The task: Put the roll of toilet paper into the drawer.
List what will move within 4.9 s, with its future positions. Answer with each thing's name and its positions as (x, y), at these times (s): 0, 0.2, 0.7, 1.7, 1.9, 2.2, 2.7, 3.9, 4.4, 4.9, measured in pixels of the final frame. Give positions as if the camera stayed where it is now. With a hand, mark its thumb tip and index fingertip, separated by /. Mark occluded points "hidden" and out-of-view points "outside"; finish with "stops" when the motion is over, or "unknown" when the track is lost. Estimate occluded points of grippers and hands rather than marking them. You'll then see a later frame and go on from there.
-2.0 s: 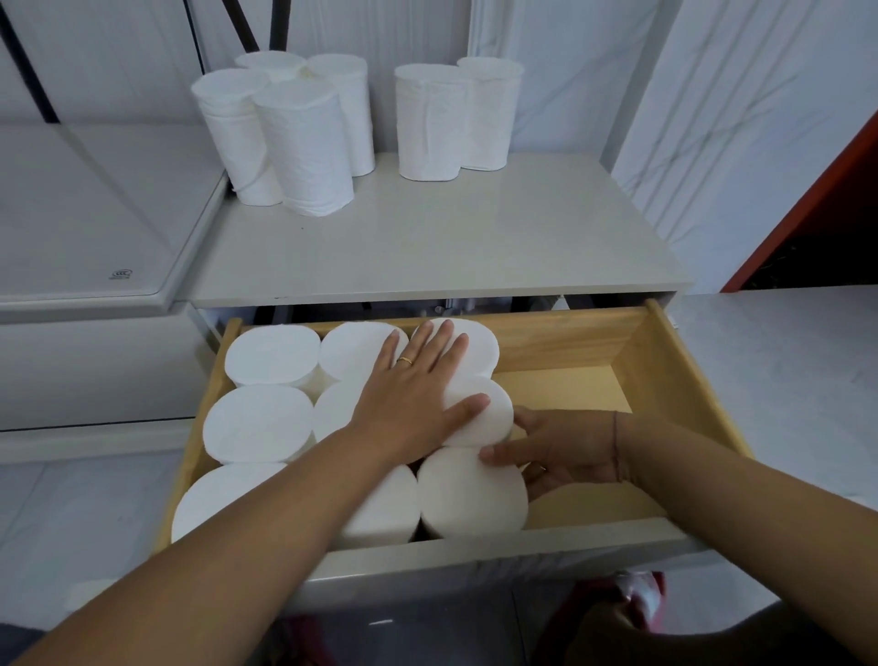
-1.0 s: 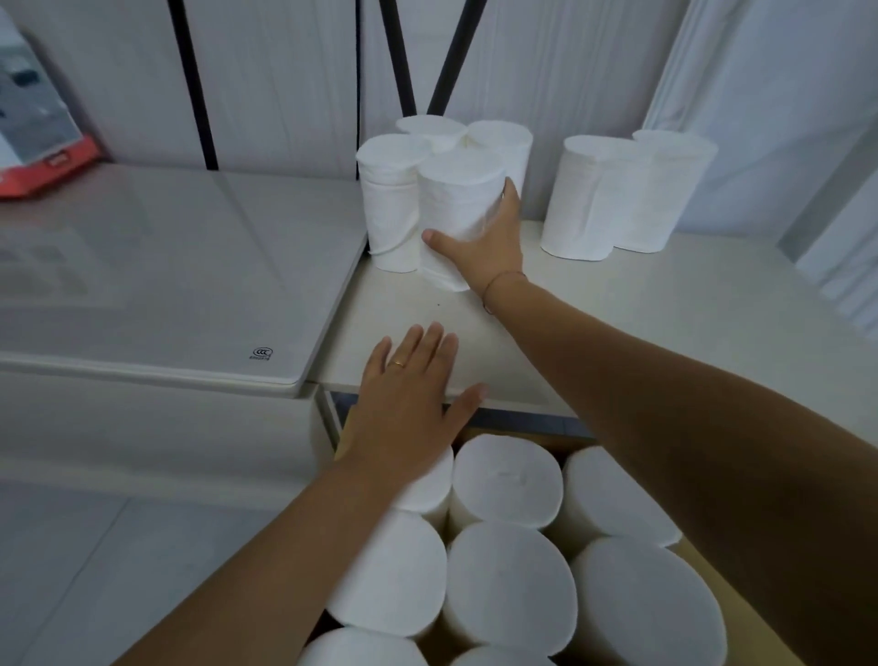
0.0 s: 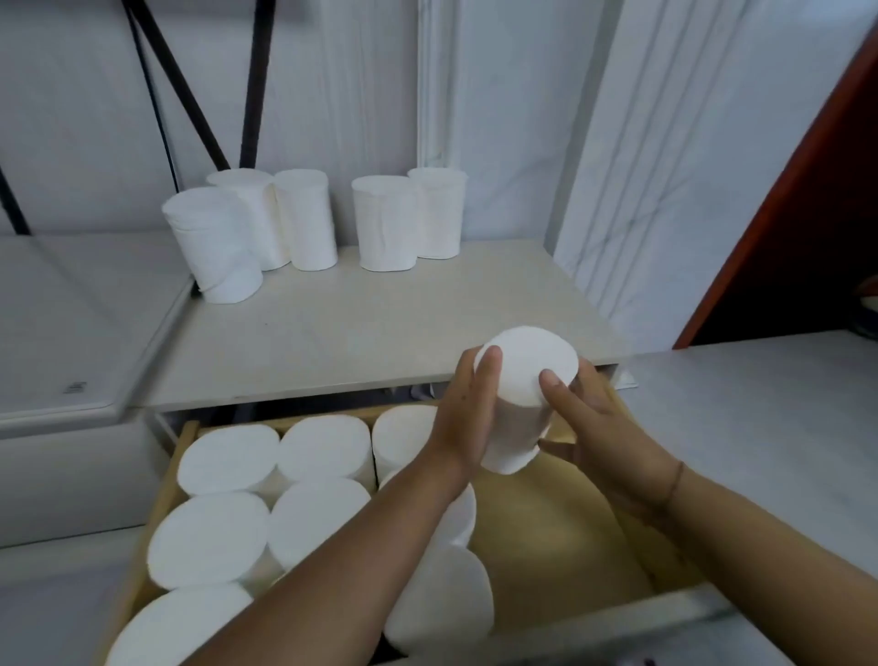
white toilet paper roll: (521, 394) (520, 455) (499, 444) (492, 424) stops
white toilet paper roll: (386, 222) (386, 222) (386, 222) (386, 222) (386, 222) (386, 222) (395, 240) (568, 478) (515, 511) (515, 507)
left hand: (495, 347)/(505, 341) (519, 410)/(528, 410) (479, 420)/(476, 397) (441, 395)/(437, 365) (400, 356)/(386, 323) (379, 364)/(366, 350) (377, 364)/(365, 348) (505, 471)/(494, 416) (506, 474)/(494, 415) (505, 481)/(496, 419)
right hand: (540, 372)/(540, 340) (517, 435)/(527, 409) (510, 420)/(509, 426) (486, 326)/(498, 322) (415, 261)/(442, 227) (368, 204)/(392, 148) (375, 238)/(395, 192) (568, 494)/(558, 421) (531, 505)/(525, 498) (532, 544)/(505, 495)

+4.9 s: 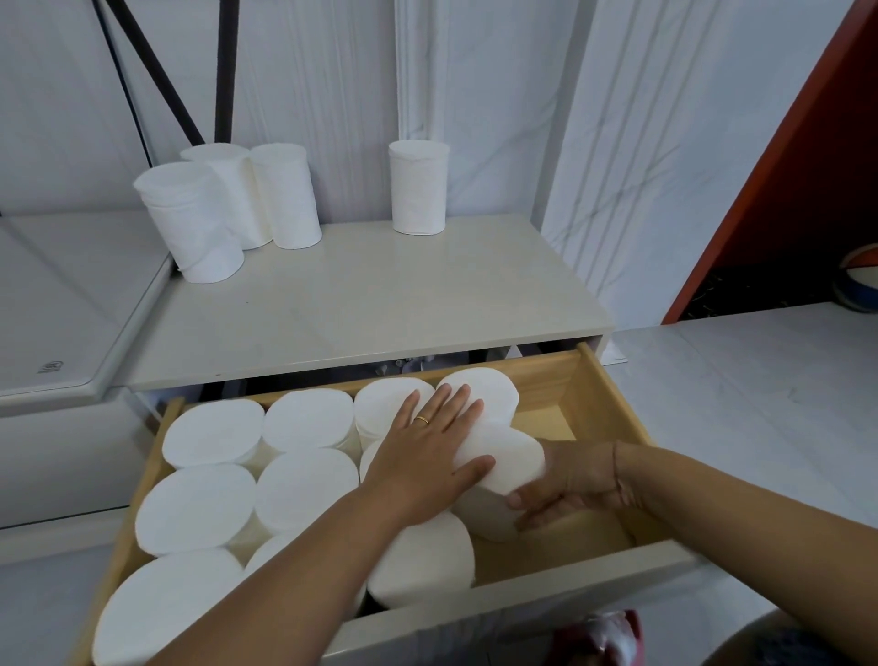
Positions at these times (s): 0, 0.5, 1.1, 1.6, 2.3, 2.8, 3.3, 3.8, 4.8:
white toilet paper roll: (499, 477) (503, 468) (512, 464) stops
white toilet paper roll: (418, 187) (418, 187) (418, 187) (408, 183) (509, 260) (572, 386) (555, 415) (562, 456) (514, 535)
left hand: (487, 450)/(479, 391) (490, 453)/(479, 390) (421, 321)/(410, 282) (421, 322)/(411, 284) (451, 361)/(445, 320) (545, 406)/(517, 356) (556, 430)/(535, 380) (530, 452)/(515, 388) (521, 441)/(511, 384)
right hand: (513, 510)/(488, 464) (512, 486)/(501, 450) (436, 135)/(460, 149) (395, 154)/(419, 153) (517, 257)/(509, 228) (568, 399)/(566, 342) (544, 391)/(539, 364) (534, 396)/(539, 398) (516, 527)/(534, 536)

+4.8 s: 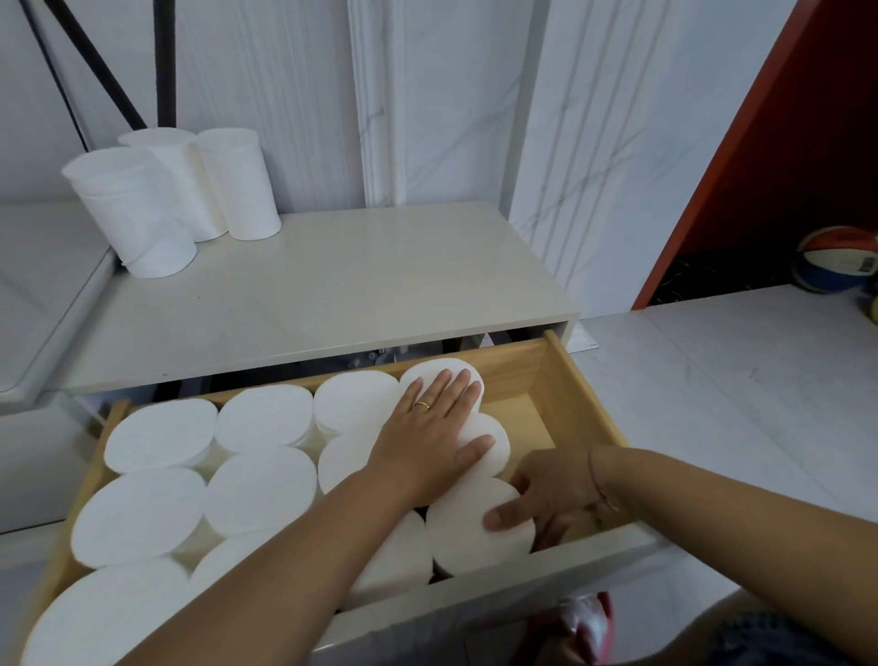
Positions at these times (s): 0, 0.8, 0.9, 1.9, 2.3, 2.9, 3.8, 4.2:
white toilet paper roll with loose end: (130, 213) (130, 213) (130, 213) (136, 242) (252, 258) (551, 325) (514, 390) (513, 389)
left hand: (485, 430)/(476, 373) (204, 357)/(194, 322) (206, 358)/(195, 325) (206, 360)/(194, 328) (223, 369)/(207, 328) (558, 351)/(524, 300) (502, 364)/(476, 333) (502, 372)/(473, 331)
right hand: (480, 517)/(500, 524) (145, 225)/(180, 164) (114, 216)/(146, 150) (73, 221)/(103, 166) (234, 248)/(259, 186) (520, 300)/(562, 261) (518, 372)/(528, 356) (518, 367)/(534, 345)

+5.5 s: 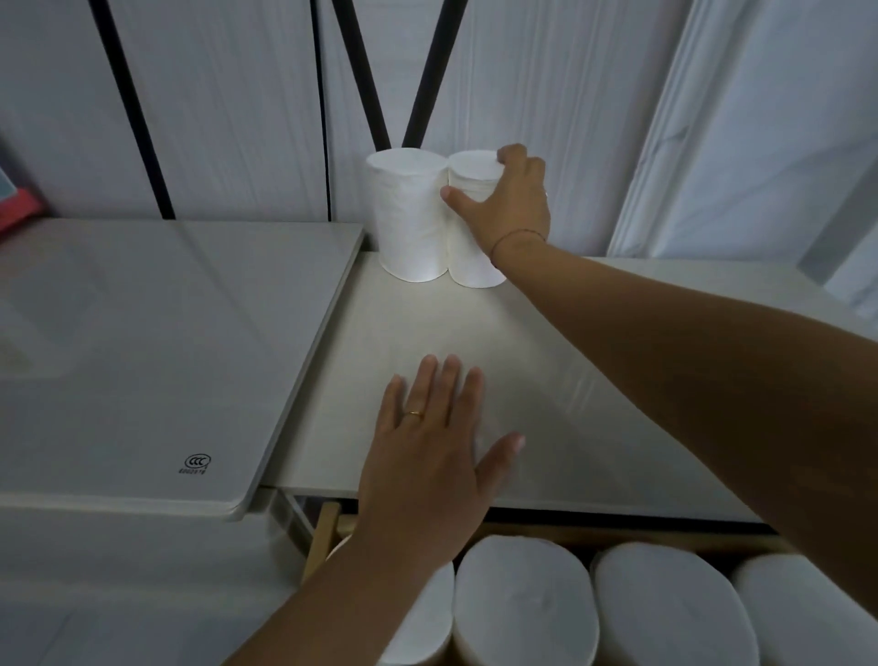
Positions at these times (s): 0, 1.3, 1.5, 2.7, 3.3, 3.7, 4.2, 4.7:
white toilet paper roll: (476, 220) outside outside outside outside stops
white toilet paper roll: (409, 214) (409, 214) (409, 214) (409, 214) (409, 214) (409, 214) (408, 215) (481, 295)
left hand: (516, 432)/(475, 350) outside outside outside (718, 555)/(670, 452) (477, 406)/(441, 348) (481, 419)/(445, 350) (476, 421)/(442, 362)
right hand: (444, 186)/(500, 154) outside outside outside (769, 477)/(811, 414) (440, 264)/(490, 218) (378, 189)/(440, 157) (476, 277)/(517, 223)

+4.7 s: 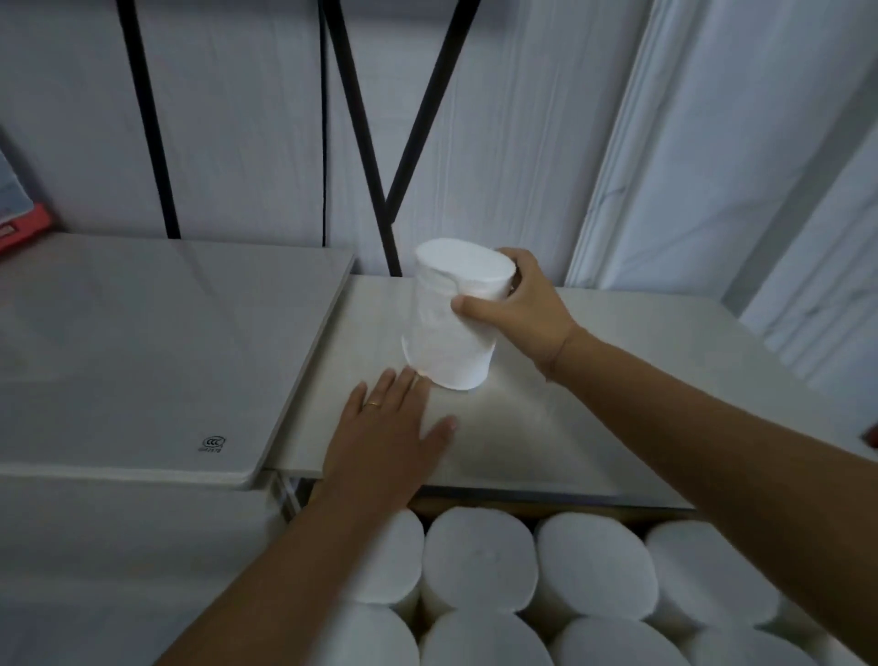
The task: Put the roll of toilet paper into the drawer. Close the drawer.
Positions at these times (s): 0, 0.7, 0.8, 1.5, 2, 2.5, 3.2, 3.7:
white toilet paper roll: (456, 313) outside outside outside outside outside outside hidden
wooden drawer with cream front: (576, 618) (576, 618) (576, 618) (576, 618) (576, 618) outside (565, 562) (555, 518)
left hand: (449, 417)/(422, 370) outside outside outside outside outside (596, 646)/(543, 521) (544, 526)/(530, 442)
right hand: (452, 298)/(487, 256) outside outside outside outside outside (623, 648)/(653, 532) (583, 524)/(631, 445)

